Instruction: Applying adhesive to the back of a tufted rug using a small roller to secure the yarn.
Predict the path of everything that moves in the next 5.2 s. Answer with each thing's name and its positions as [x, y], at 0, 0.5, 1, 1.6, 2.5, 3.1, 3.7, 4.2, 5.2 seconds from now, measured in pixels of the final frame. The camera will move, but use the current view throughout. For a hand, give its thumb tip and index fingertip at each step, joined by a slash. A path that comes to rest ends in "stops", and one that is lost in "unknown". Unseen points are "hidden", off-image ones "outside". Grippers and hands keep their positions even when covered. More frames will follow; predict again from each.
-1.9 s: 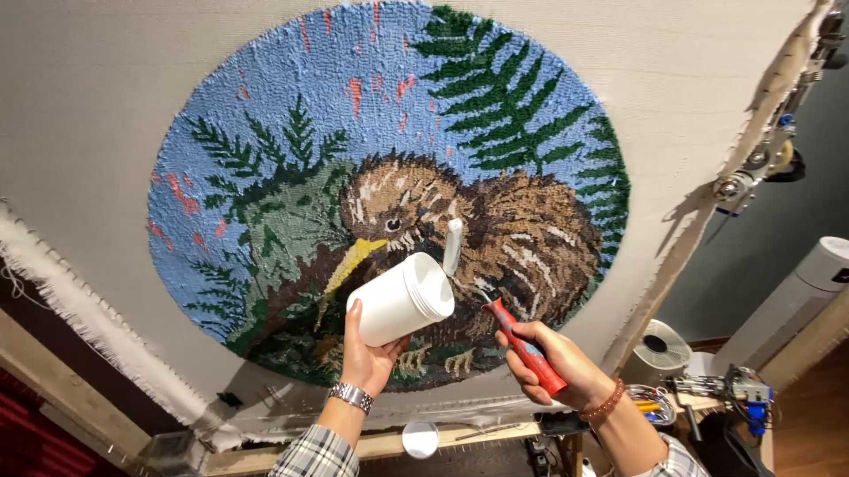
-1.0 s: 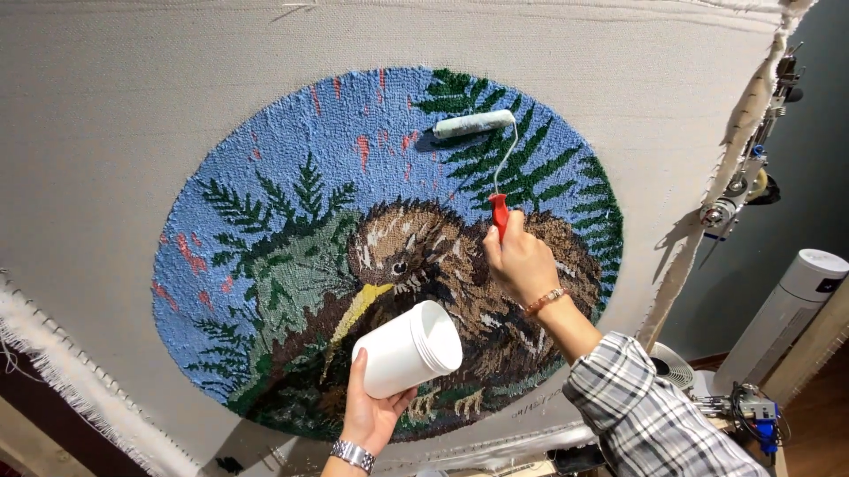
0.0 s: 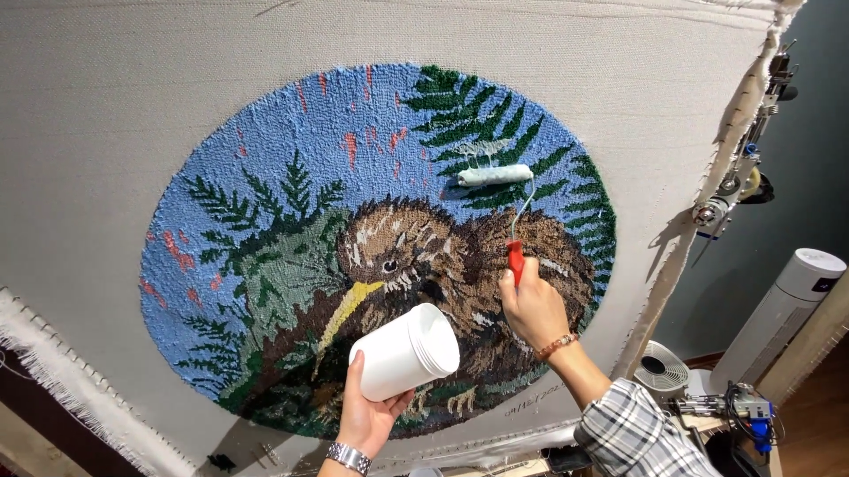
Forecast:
small paint roller with red handle: [515, 246] [512, 264] [551, 264] [557, 229] [536, 193] [521, 193] [518, 185] [478, 174] [551, 231]
right hand: [509, 273]/[513, 282] [509, 290]/[513, 299] [542, 288]/[543, 299] [547, 250]/[546, 265] [524, 219]/[523, 233] [509, 220]/[506, 233] [507, 218]/[505, 231] [477, 204]/[481, 217] [552, 258]/[549, 252]

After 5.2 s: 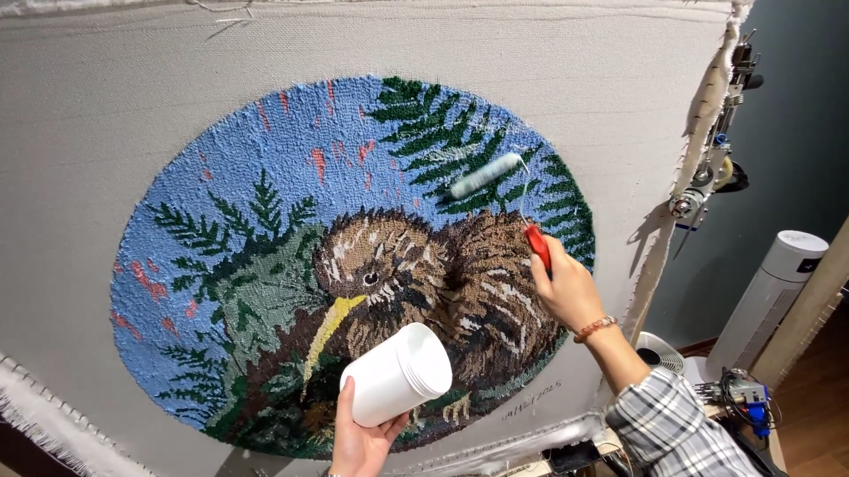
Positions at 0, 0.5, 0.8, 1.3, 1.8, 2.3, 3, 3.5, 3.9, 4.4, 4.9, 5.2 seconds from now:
white plastic adhesive jar: [395, 375] [399, 374] [396, 374] [393, 374] [390, 377] [379, 380] [357, 388] [365, 383] [364, 377] [357, 376] [360, 382] [365, 377]
small paint roller with red handle: [532, 231] [528, 224] [543, 269] [525, 232] [510, 228] [506, 200] [448, 262] [472, 233] [470, 233] [482, 194] [510, 181] [489, 150]
left hand: [347, 378]/[369, 380] [352, 377]/[374, 380] [347, 377]/[368, 378] [345, 376]/[365, 382] [341, 376]/[358, 387] [329, 381]/[348, 394] [307, 391]/[328, 407] [315, 384]/[337, 402] [312, 380]/[333, 391] [302, 381]/[324, 390] [307, 390]/[332, 397] [311, 384]/[335, 388]
right hand: [535, 258]/[532, 252] [530, 252]/[532, 229] [542, 292]/[545, 271] [518, 254]/[521, 236] [496, 244]/[487, 261] [492, 220]/[487, 237] [434, 281]/[429, 300] [465, 255]/[464, 271] [468, 257]/[470, 270] [485, 222]/[491, 227] [522, 202]/[534, 206] [493, 157]/[527, 160]

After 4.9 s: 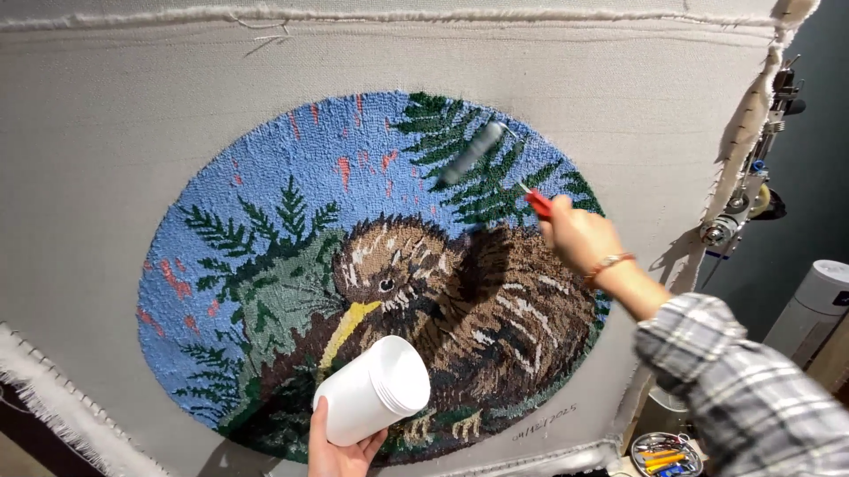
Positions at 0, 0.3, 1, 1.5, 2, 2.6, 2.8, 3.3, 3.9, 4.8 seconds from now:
white plastic adhesive jar: [371, 391] [376, 386] [390, 361] [404, 359] [412, 366] [420, 366] [419, 366] [444, 368] [440, 368] [436, 370]
small paint roller with red handle: [533, 197] [514, 165] [529, 149] [527, 156] [524, 156] [574, 161] [643, 154] [624, 228] [610, 264] [564, 260]
left hand: [318, 395]/[342, 404] [323, 389]/[346, 395] [336, 357]/[361, 368] [352, 353]/[377, 355] [361, 357]/[382, 361] [368, 358]/[386, 358] [368, 357]/[393, 362] [394, 358]/[417, 364] [392, 357]/[414, 370] [388, 360]/[409, 368]
right hand: [545, 220]/[557, 223] [518, 173]/[553, 178] [528, 160]/[553, 157] [526, 163]/[561, 180] [521, 162]/[558, 180] [566, 166]/[612, 184] [636, 155]/[676, 172] [618, 232]/[648, 267] [605, 265]/[625, 302] [560, 267]/[566, 295]

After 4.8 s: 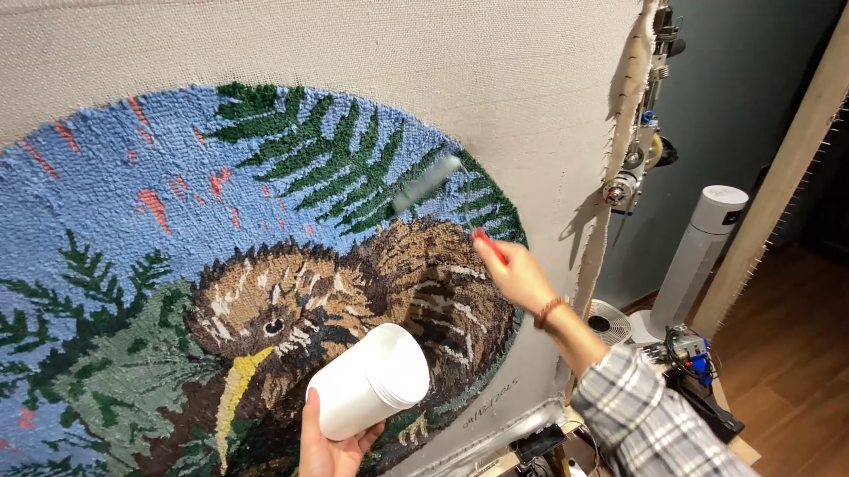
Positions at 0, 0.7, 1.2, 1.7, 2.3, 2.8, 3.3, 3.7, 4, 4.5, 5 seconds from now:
white plastic adhesive jar: [367, 382] [353, 389] [327, 402] [304, 416] [287, 431] [264, 445] [256, 459] [252, 464] [237, 475] stops
small paint roller with red handle: [479, 237] [446, 304] [425, 316] [413, 326] [405, 347] [392, 364] [387, 353] [380, 343] [396, 352] [414, 335] [413, 336]
left hand: [309, 388]/[339, 385] [292, 397]/[323, 392] [262, 414]/[298, 405] [235, 434]/[275, 420] [214, 457]/[259, 436] [185, 475]/[236, 449] outside/[229, 461] outside/[224, 468] outside outside outside
right hand: [476, 246]/[487, 274] [440, 309]/[447, 345] [417, 324]/[421, 354] [405, 335]/[408, 362] [399, 355]/[398, 385] [385, 371]/[385, 398] [379, 361]/[377, 385] [372, 353]/[371, 380] [390, 364]/[395, 387] [409, 348]/[426, 367] [407, 348]/[427, 366]

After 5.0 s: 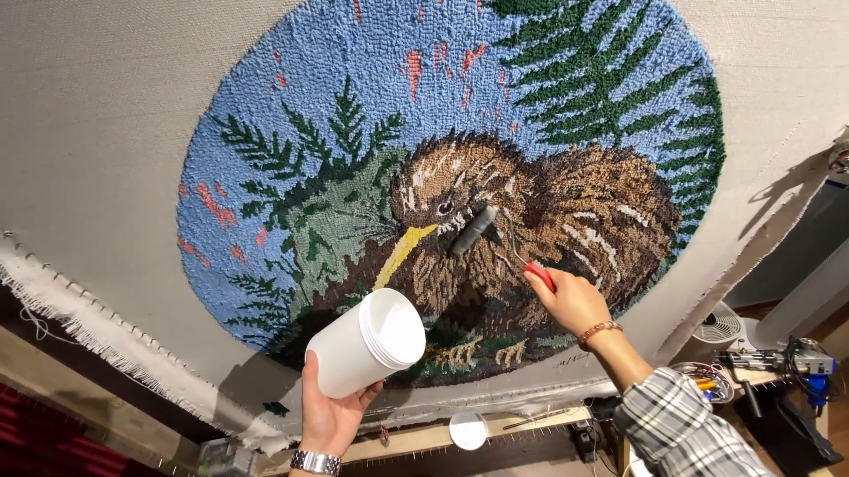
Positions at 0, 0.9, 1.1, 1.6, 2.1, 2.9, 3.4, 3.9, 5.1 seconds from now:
white plastic adhesive jar: [365, 343] [345, 337] [357, 348] [349, 340] [356, 350] [360, 359] [347, 349] [346, 358] [359, 347]
small paint roller with red handle: [532, 268] [458, 381] [434, 386] [443, 400] [447, 400] [436, 410] [438, 438] [426, 441] [409, 443]
left hand: [309, 353]/[341, 341] [277, 329]/[323, 325] [294, 330]/[338, 332] [291, 324]/[327, 330] [300, 329]/[338, 335] [304, 336]/[334, 336] [285, 340]/[318, 326] [281, 347]/[318, 320] [308, 321]/[329, 310]
right hand: [526, 277]/[539, 299] [465, 408]/[458, 421] [442, 417]/[445, 428] [451, 432]/[447, 443] [456, 432]/[453, 436] [445, 446]/[434, 447] [445, 470]/outside outside outside

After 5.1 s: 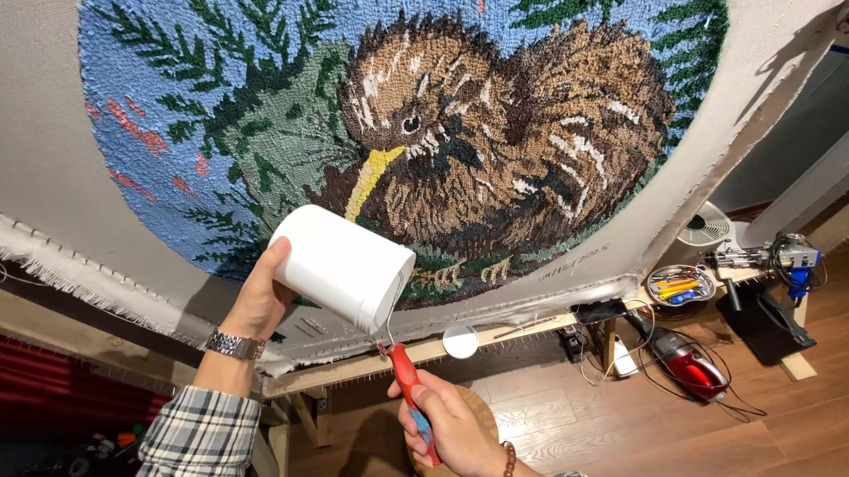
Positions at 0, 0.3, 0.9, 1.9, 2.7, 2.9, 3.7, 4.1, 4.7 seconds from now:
white plastic adhesive jar: [341, 268] [316, 254] [310, 248] [304, 235] [298, 229] [295, 228] [324, 232] [325, 225] [319, 235]
small paint roller with red handle: [397, 350] [381, 350] [354, 340] [372, 333] [395, 330] [414, 327] [385, 333] stops
left hand: [282, 244]/[307, 234] [244, 222]/[287, 211] [231, 215]/[278, 200] [220, 217]/[265, 193] [218, 218]/[260, 192] [213, 216]/[256, 190] [248, 215]/[289, 191] [246, 219]/[286, 191] [242, 234]/[283, 213]
right hand: [410, 387]/[390, 395] [392, 388]/[370, 394] [363, 381]/[346, 390] [376, 375]/[376, 390] [397, 372]/[391, 383] [412, 369]/[401, 378] [388, 372]/[389, 392] [390, 374]/[382, 387] [393, 372]/[392, 386]

